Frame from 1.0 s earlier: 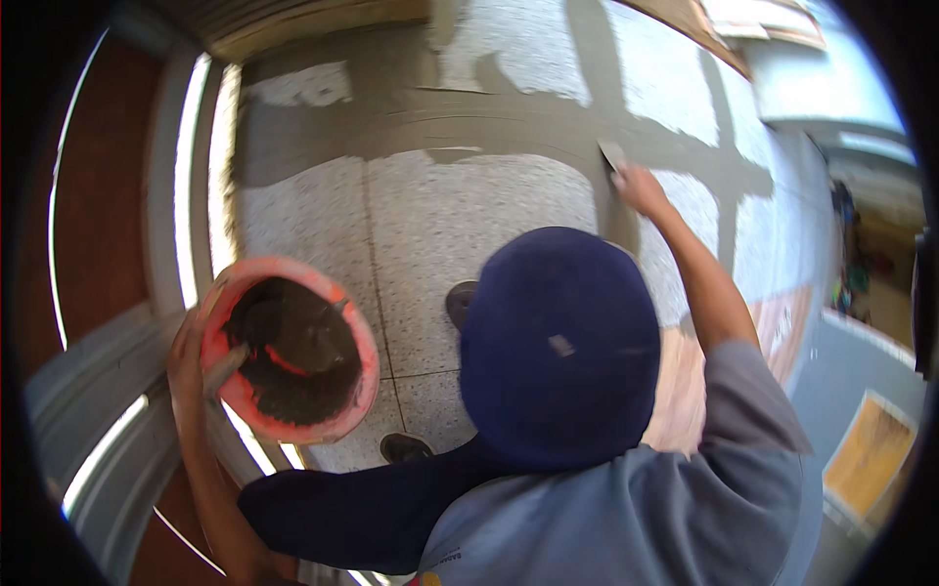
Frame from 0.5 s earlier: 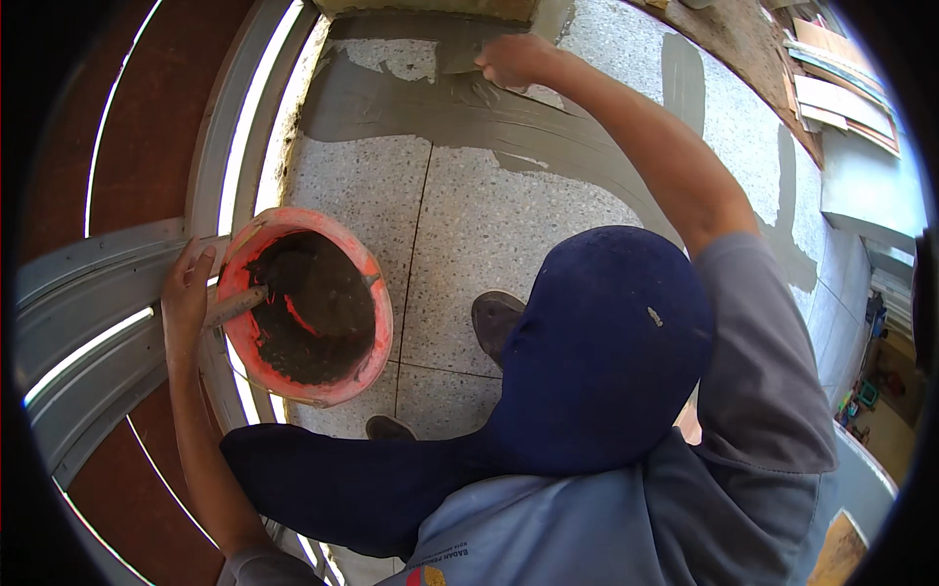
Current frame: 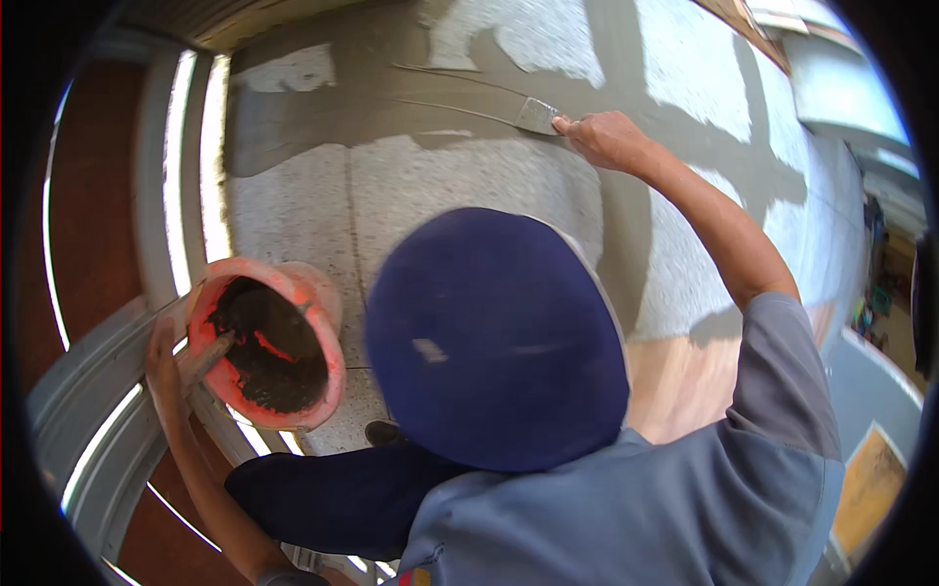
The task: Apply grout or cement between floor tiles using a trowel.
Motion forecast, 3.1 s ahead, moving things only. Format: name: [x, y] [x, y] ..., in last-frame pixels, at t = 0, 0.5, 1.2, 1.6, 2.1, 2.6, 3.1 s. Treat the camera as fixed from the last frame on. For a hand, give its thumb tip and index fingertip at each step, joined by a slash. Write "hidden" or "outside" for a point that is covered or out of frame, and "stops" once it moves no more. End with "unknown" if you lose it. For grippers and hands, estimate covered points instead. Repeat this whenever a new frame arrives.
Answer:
small metal trowel: [541, 117] [617, 306] [518, 143] [445, 56] [346, 146] [353, 115] [405, 200]
red bucket of cement: [266, 346] [266, 346] [266, 346] [266, 346] [266, 346] [263, 349] [239, 358]
left hand: [163, 331]/[159, 320] [172, 339]/[162, 317] [168, 365]/[151, 343] [210, 459]/[199, 438] [246, 419]/[250, 411] [241, 418]/[242, 417] [217, 435]/[221, 433]
right hand: [566, 132]/[563, 127] [624, 335]/[629, 312] outside [409, 53]/[414, 58] [344, 178]/[358, 158] [356, 155]/[364, 127] [441, 256]/[432, 220]

